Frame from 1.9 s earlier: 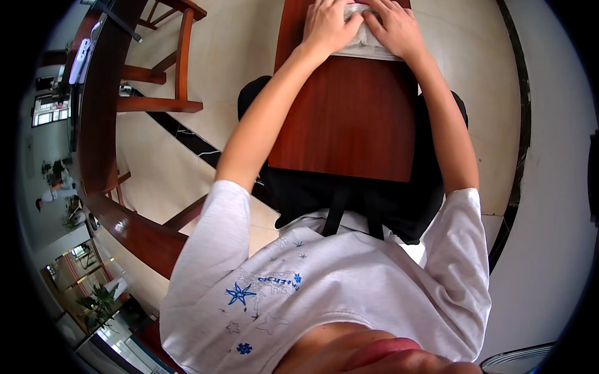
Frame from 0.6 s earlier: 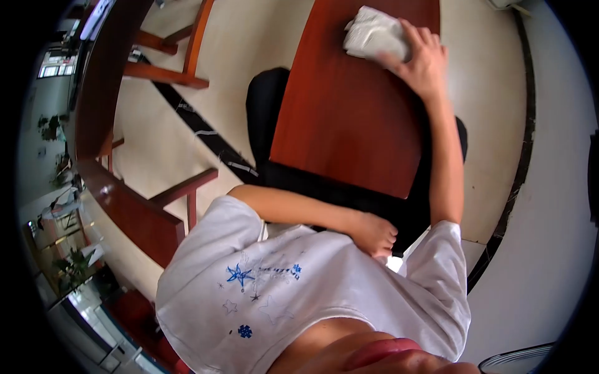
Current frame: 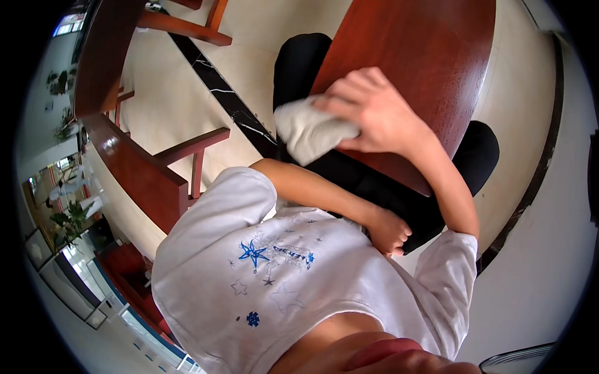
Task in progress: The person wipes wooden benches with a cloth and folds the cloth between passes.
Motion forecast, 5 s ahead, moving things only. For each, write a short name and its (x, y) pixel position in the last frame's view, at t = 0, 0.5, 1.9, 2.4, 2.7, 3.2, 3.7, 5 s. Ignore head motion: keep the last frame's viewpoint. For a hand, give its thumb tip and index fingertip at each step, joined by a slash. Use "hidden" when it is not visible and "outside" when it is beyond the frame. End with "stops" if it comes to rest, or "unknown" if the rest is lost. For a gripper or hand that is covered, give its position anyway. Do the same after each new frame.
folded off-white cloth: (316, 127) (428, 41) outside (366, 70) (339, 124) (455, 9) stops
left hand: (391, 254)/(388, 244) (390, 255)/(391, 244) (398, 250)/(395, 245) (399, 251)/(394, 245) (397, 253)/(393, 247) (400, 252)/(397, 243) (403, 249)/(402, 243) (398, 250)/(397, 240)
right hand: (347, 133)/(326, 100) (433, 61)/(444, 27) outside (389, 90)/(380, 46) (367, 130)/(340, 94) (461, 21)/(483, 6) (459, 18)/(481, 5) (460, 20)/(478, 4)

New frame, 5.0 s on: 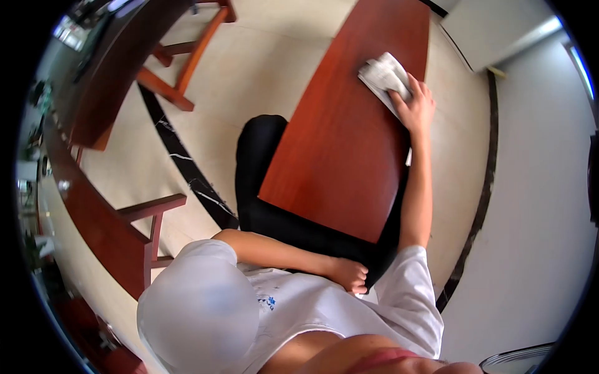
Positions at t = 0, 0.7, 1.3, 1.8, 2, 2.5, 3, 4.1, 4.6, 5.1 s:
folded off-white cloth: (387, 79) (388, 81) (385, 93) (364, 129) (364, 128) (363, 128) (361, 128) (336, 99) (371, 175) (380, 156)
right hand: (392, 92)/(408, 74) (392, 90)/(407, 75) (388, 100)/(403, 86) (364, 100)/(382, 106) (364, 99)/(382, 107) (360, 103)/(381, 109) (352, 115)/(369, 114) (325, 82)/(346, 83) (367, 156)/(388, 163) (378, 138)/(395, 147)

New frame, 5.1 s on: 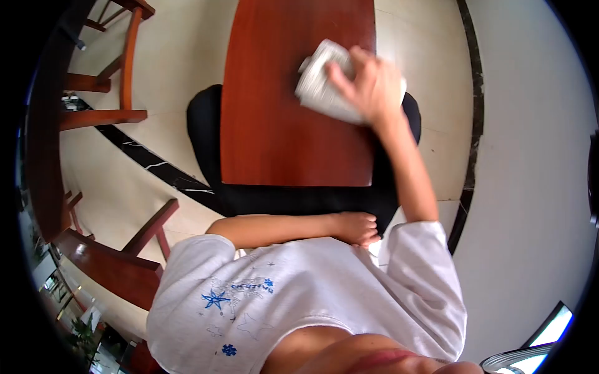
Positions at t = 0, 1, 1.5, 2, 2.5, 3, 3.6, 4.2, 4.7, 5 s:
folded off-white cloth: (341, 86) (295, 42) (289, 160) (259, 24) (266, 144) (322, 67) (325, 65) (277, 104) (267, 153) (261, 152)
right hand: (330, 66)/(357, 70) (282, 23)/(309, 18) (273, 147)/(291, 131) (241, 7)/outside (247, 130)/(266, 110) (308, 48)/(334, 44) (312, 39)/(339, 38) (259, 93)/(283, 79) (241, 154)/(262, 135) (241, 154)/(261, 134)

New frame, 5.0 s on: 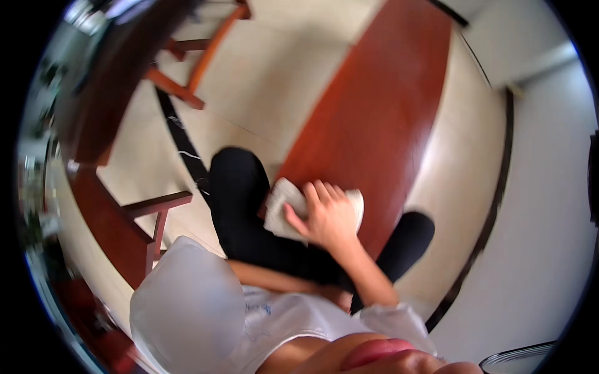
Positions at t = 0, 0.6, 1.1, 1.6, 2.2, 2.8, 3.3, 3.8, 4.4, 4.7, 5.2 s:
folded off-white cloth: (305, 210) (346, 256) hidden hidden hidden hidden hidden hidden hidden (47, 263) (104, 256)
left hand: (346, 315)/(345, 308) outside outside outside unknown
right hand: (289, 204)/(311, 197) (332, 226)/(369, 222) unknown

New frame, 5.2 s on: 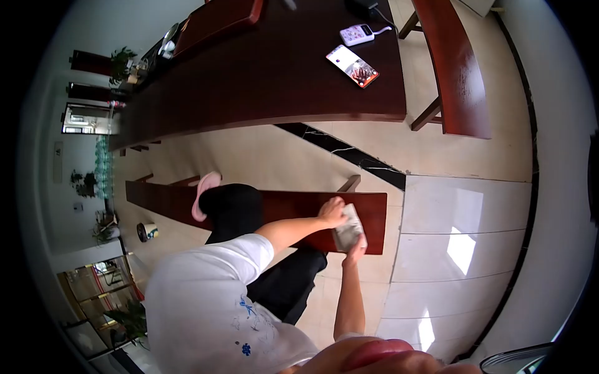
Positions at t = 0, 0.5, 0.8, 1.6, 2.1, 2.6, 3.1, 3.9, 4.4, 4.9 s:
folded off-white cloth: (348, 229) (368, 214) (364, 215) (308, 219) (370, 217) (326, 224) (283, 229) (324, 236) hidden hidden
left hand: (345, 218)/(341, 205) (367, 210)/(373, 191) (366, 211)/(371, 194) (316, 221)/(324, 217) (384, 221)/(388, 217) (385, 218)/(389, 210) (288, 232)/(294, 228) (333, 243)/(336, 241) unknown
right hand: (358, 234)/(356, 231) (373, 223)/(383, 227) (372, 227)/(379, 227) (319, 219)/(326, 221) (383, 219)/(387, 221) (382, 217)/(387, 218) (290, 231)/(295, 233) (334, 240)/(340, 241) unknown

